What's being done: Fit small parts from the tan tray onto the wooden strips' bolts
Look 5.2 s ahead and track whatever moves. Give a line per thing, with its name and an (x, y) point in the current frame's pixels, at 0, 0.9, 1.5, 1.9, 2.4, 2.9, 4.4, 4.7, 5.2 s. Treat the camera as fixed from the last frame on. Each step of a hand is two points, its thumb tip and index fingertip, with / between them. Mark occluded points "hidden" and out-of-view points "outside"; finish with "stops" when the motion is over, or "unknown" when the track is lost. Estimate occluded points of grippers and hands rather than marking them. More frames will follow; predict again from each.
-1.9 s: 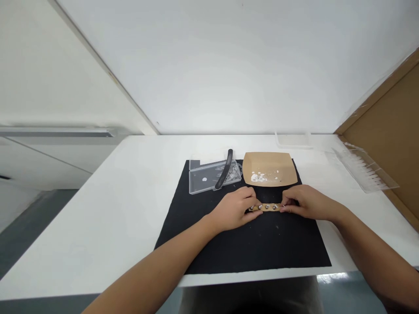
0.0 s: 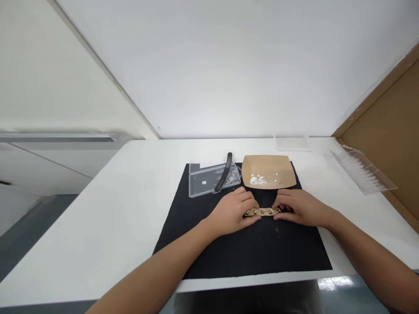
left hand: (261, 216)/(258, 210) (262, 217)/(258, 212) (262, 216)/(257, 212) (262, 217)/(258, 212) (262, 216)/(259, 212) (263, 215)/(258, 212) (259, 214)/(253, 211) (256, 211)/(248, 213) (257, 210)/(251, 210)
right hand: (276, 217)/(276, 211) (277, 212)/(274, 213) (275, 213)/(275, 211) (273, 211)/(274, 212) (272, 212)/(265, 210) (270, 214)/(268, 213) stops

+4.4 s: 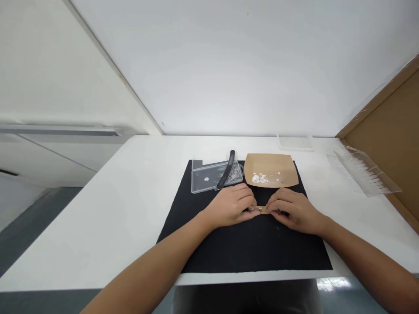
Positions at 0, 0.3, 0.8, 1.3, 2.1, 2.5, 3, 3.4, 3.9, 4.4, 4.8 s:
left hand: (261, 212)/(254, 209) (257, 209)/(249, 211) (258, 208)/(253, 208) (258, 209)/(252, 208) (258, 209)/(257, 206) (260, 210)/(257, 208) (260, 207)/(253, 206) (259, 208)/(254, 206) (256, 207)/(253, 207) (256, 205)/(252, 205) (255, 199)/(253, 193)
right hand: (273, 211)/(268, 212) (273, 211)/(269, 213) (273, 210)/(269, 213) (274, 211)/(269, 212) (272, 212)/(262, 208) (267, 210)/(263, 210) (267, 209)/(265, 210) (264, 207)/(265, 209) (264, 206)/(261, 204) stops

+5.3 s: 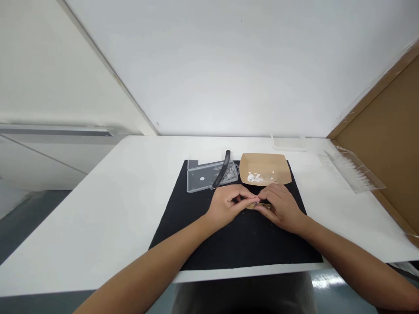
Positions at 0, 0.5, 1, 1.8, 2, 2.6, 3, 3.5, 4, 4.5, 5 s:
left hand: (258, 201)/(257, 200) (260, 204)/(256, 205) (259, 205)/(253, 206) (257, 203)/(258, 201) (257, 203)/(259, 202) (258, 202)/(256, 204) (257, 199)/(256, 199) (245, 178)/(245, 176) (246, 176)/(250, 175) (261, 209)/(265, 203) (256, 206)/(259, 206)
right hand: (255, 207)/(258, 202) (257, 205)/(259, 207) (259, 205)/(262, 206) (260, 204)/(261, 206) (261, 202)/(262, 206) (261, 201)/(264, 205) (263, 199)/(264, 202) (263, 199)/(263, 201) (264, 199)/(264, 200) (261, 206)/(263, 206) (260, 206)/(260, 202)

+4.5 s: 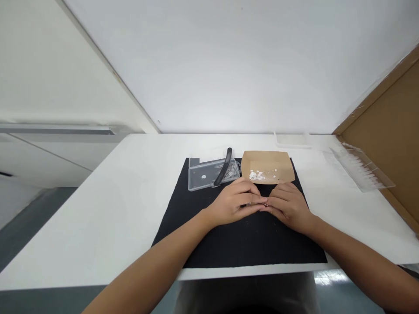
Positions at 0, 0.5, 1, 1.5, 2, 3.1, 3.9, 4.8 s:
left hand: (263, 208)/(268, 202) (258, 205)/(261, 205) (248, 198)/(243, 202) (252, 203)/(250, 202) (250, 205)/(256, 205) (250, 206)/(253, 208) (253, 208)/(253, 207) (254, 209)/(255, 207)

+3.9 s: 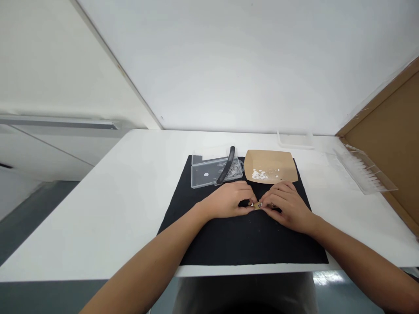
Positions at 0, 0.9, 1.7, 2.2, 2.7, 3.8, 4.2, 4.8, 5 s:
left hand: (256, 208)/(255, 207) (257, 209)/(258, 207) (265, 210)/(269, 210) (267, 208)/(266, 206) (267, 208)/(268, 205) (267, 210)/(268, 213) (269, 217)/(267, 212) (267, 209)/(270, 208) (268, 207)/(271, 208)
right hand: (264, 205)/(266, 208) (264, 203)/(265, 202) (267, 210)/(272, 207) (266, 210)/(266, 210) (265, 209)/(271, 211) (271, 212)/(269, 211) (269, 210)/(270, 211) stops

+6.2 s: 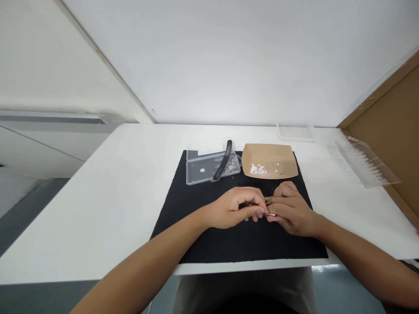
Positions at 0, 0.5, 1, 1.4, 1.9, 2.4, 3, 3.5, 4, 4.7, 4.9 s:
left hand: (266, 211)/(265, 216) (265, 200)/(258, 213) (266, 200)/(262, 208) (262, 200)/(259, 206) (264, 206)/(261, 206) (264, 205)/(262, 195) (247, 169)/(246, 170) (249, 169)/(248, 172) (248, 169)/(251, 164) (265, 200)/(265, 191) (267, 202)/(267, 197)
right hand: (267, 217)/(267, 215) (267, 212)/(266, 211) (268, 209)/(267, 208) (268, 209)/(267, 208) (267, 208)/(267, 208) (266, 208)/(268, 208) (264, 209)/(264, 208) (264, 208)/(263, 207) (265, 207)/(263, 206) (267, 199)/(266, 197) (267, 198)/(267, 197)

